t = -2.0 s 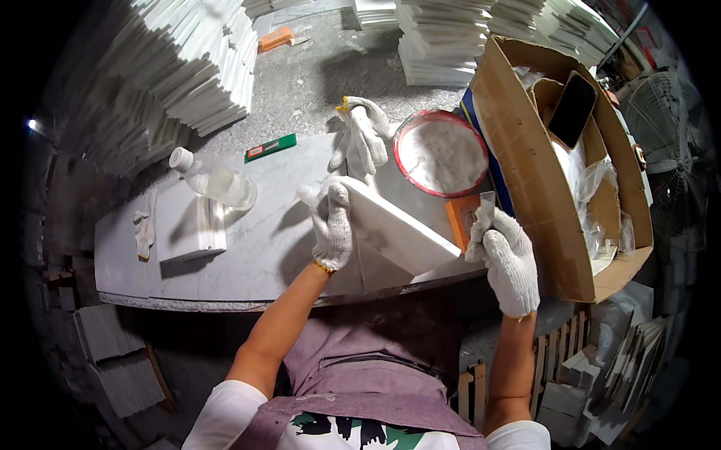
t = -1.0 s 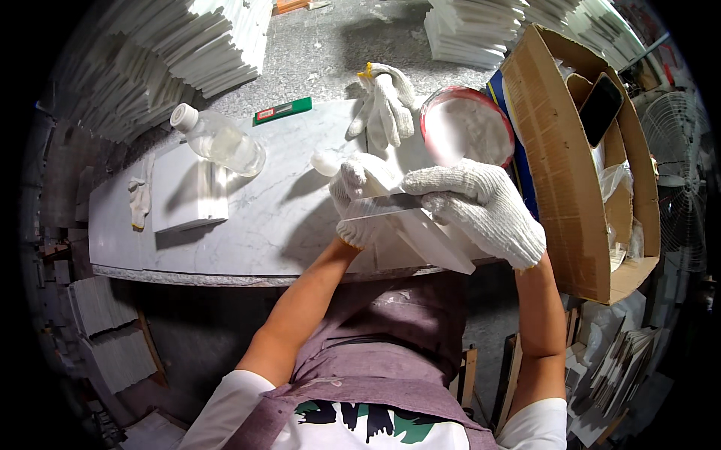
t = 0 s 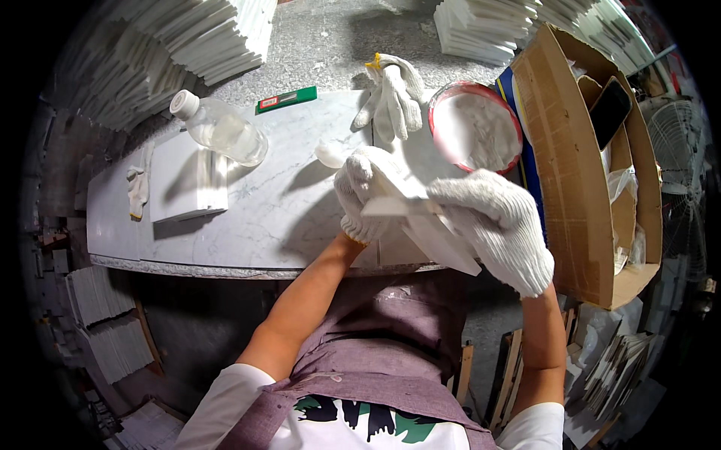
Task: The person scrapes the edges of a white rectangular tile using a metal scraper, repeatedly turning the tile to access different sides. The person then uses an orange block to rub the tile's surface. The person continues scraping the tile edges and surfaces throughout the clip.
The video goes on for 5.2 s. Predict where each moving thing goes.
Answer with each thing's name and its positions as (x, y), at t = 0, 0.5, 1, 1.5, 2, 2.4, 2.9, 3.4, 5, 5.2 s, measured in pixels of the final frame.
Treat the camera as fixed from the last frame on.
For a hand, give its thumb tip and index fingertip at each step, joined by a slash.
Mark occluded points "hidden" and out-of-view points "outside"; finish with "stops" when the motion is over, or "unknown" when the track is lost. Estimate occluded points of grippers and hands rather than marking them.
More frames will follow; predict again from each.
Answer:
white marble tile: (421, 225) hidden hidden hidden hidden (415, 218) (424, 215) (426, 212) (393, 251) (392, 255)
metal scraper blade: (403, 207) (404, 198) (405, 213) (411, 234) (421, 247) (429, 254) (488, 257) (536, 258) (469, 287) (452, 294)
right hand: (447, 216)/(436, 194) (447, 208)/(437, 183) (447, 215)/(436, 192) (451, 231)/(435, 208) (464, 245)/(448, 220) (468, 245)/(451, 222) (539, 305)/(520, 266) (519, 251)/(506, 244) (455, 293)/(447, 289) (448, 305)/(441, 298)

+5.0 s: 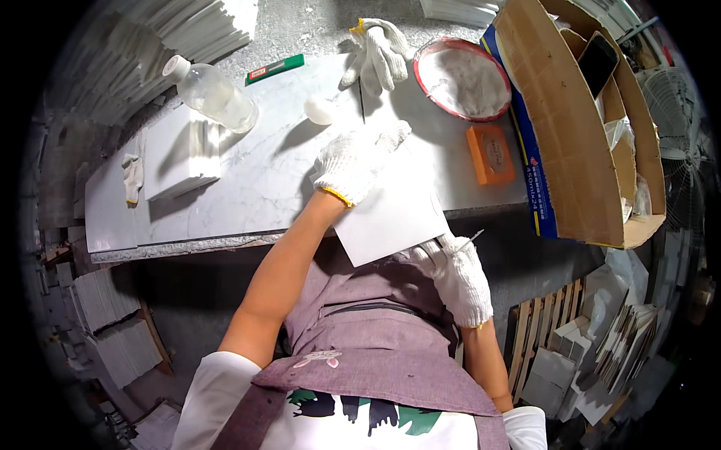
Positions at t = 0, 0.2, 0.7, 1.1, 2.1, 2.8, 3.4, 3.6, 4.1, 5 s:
metal scraper blade: (471, 240) (455, 250) (507, 169) (497, 97) (470, 92) stops
orange sanding block: (490, 154) (490, 154) (490, 154) (490, 154) (450, 188) (447, 198) (449, 226) (502, 187) (484, 175) (484, 175)
left hand: (404, 129)/(380, 143) (419, 145)/(389, 158) (424, 149)/(406, 152) (425, 150)/(408, 152) (414, 143)/(385, 162) (420, 142)/(393, 160) (422, 142)/(395, 158) (427, 140)/(399, 157) (425, 150)/(410, 154) (423, 137)/(402, 143)
right hand: (457, 246)/(448, 242) (450, 261)/(444, 256) (519, 201)/(522, 178) (523, 115)/(523, 100) (455, 196)/(468, 166) (448, 212)/(465, 181) (447, 233)/(466, 198) (497, 190)/(525, 164) (424, 218)/(426, 181) (445, 230)/(428, 218)

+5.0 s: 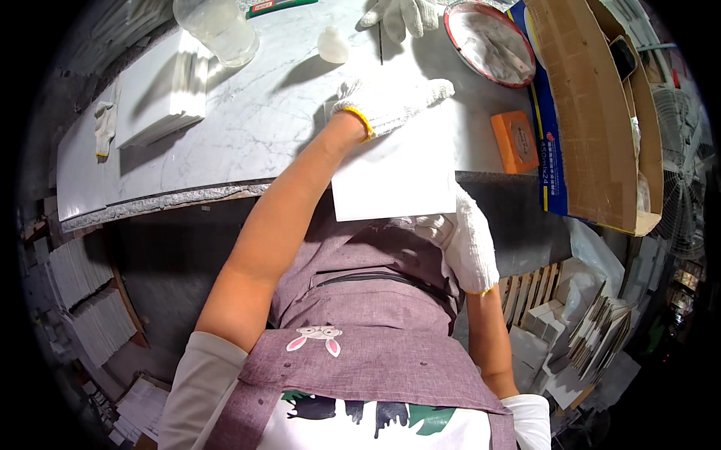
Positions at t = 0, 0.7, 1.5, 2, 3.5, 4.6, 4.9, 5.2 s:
white marble tile: (394, 160) (390, 158) (369, 149) (358, 149) (359, 160) (361, 172) stops
metal scraper blade: (498, 56) (498, 56) (498, 56) (498, 56) (502, 84) (351, 149) (349, 150) (350, 120)
left hand: (448, 90)/(418, 95) (430, 77)/(412, 81) (347, 57)/(351, 68) (337, 62)/(345, 72) (343, 74)/(346, 92) (353, 107)/(350, 77) (340, 79)/(347, 73) (344, 69)/(349, 80)
right hand: (462, 192)/(438, 179) (430, 211)/(458, 166) (390, 266)/(405, 196) (407, 241)/(420, 165) (540, 110)/(539, 89) (405, 169)/(403, 133) (403, 173)/(402, 141) (401, 150)/(401, 126)

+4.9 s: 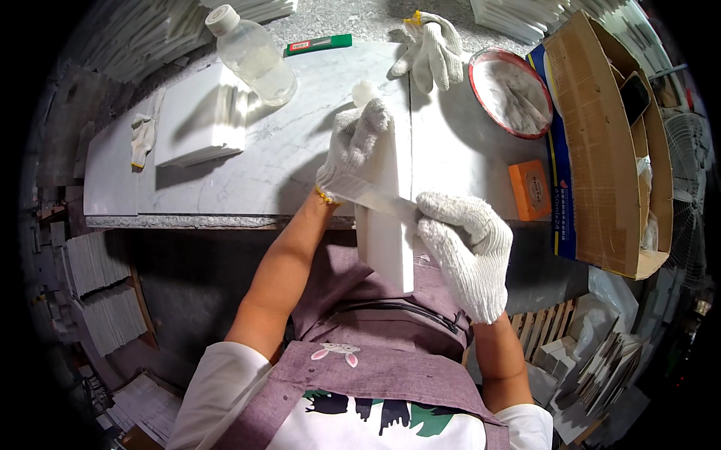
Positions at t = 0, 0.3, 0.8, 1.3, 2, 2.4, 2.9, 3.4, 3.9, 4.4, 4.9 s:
white marble tile: (385, 214) (386, 211) (386, 212) (386, 211) (419, 205) (416, 207) (412, 202) (408, 194) (401, 179) (403, 177) (407, 184)
metal scraper blade: (377, 198) (380, 171) (382, 171) (384, 200) (505, 256) (481, 261) (484, 265) (487, 253) (487, 243) (490, 234) (416, 243)
left hand: (371, 127)/(378, 120) (375, 118)/(380, 126) (382, 136)/(382, 117) (384, 147)/(377, 110) (457, 133)/(422, 151) (458, 153)/(427, 152) (454, 234)/(464, 197) (416, 259)/(433, 239) (410, 241)/(424, 215) (444, 254)/(453, 233) (420, 168)/(413, 135)
right hand: (423, 224)/(424, 195) (423, 205)/(424, 182) (424, 208)/(423, 187) (424, 229)/(424, 207) (496, 266)/(489, 252) (474, 263)/(465, 256) (475, 268)/(466, 257) (475, 261)/(459, 249) (484, 252)/(478, 250) (492, 255)/(478, 241) (429, 251)/(426, 243)

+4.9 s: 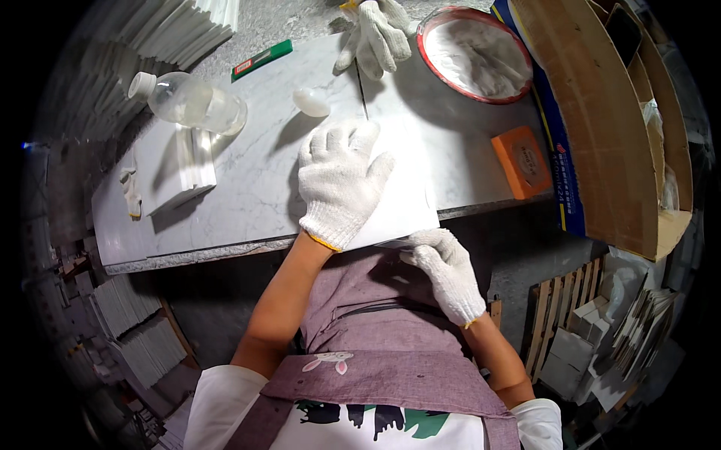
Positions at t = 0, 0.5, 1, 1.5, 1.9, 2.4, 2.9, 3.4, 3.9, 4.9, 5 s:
white marble tile: (377, 182) (398, 190) (418, 173) (427, 168) (429, 169) (464, 115) (460, 117) stops
metal scraper blade: (397, 244) (390, 255) (479, 232) (483, 84) (478, 90) (512, 51) (513, 45) (487, 51) (482, 51) stops
left hand: (389, 162)/(373, 128) (361, 139)/(353, 126) (375, 129)/(371, 117) (378, 130)/(371, 118) (376, 133)/(370, 121) (425, 70)/(419, 66) (430, 68)/(425, 62) stops
right hand: (416, 249)/(412, 240) (426, 256)/(426, 241) (505, 222)/(509, 209) (510, 107)/(510, 93) (501, 105)/(501, 93) (552, 75)/(544, 67) (551, 71)/(543, 60) (525, 74)/(524, 63) (514, 74)/(517, 62) stops

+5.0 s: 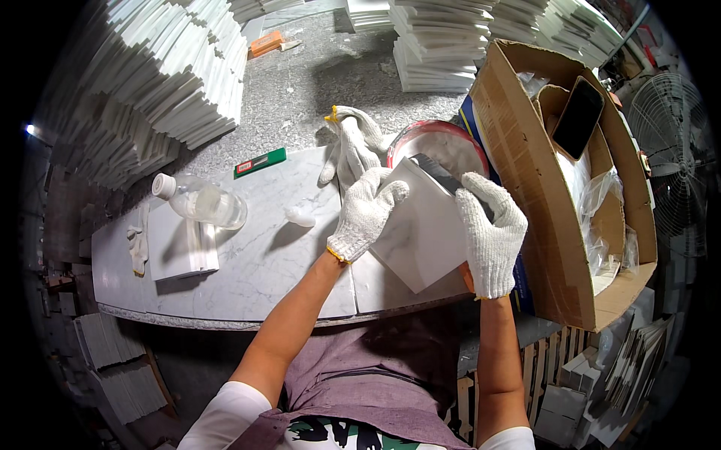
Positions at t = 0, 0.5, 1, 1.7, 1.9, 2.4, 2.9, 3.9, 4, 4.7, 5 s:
metal scraper blade: (437, 173) (456, 169) (494, 179) (458, 189) (454, 178) (470, 180) (443, 177) (450, 177) (450, 177) (448, 182) (467, 171)
open cardboard box: (559, 182) (559, 182) (576, 176) stops
right hand: (463, 195)/(469, 180) (476, 194)/(483, 178) (508, 201)/(514, 188) (480, 205)/(483, 192) (476, 204)/(477, 191) (496, 201)/(496, 190) (467, 194)/(471, 180) (472, 195)/(475, 182) (473, 196)/(476, 184) (470, 202)/(475, 187) (488, 196)/(492, 184)

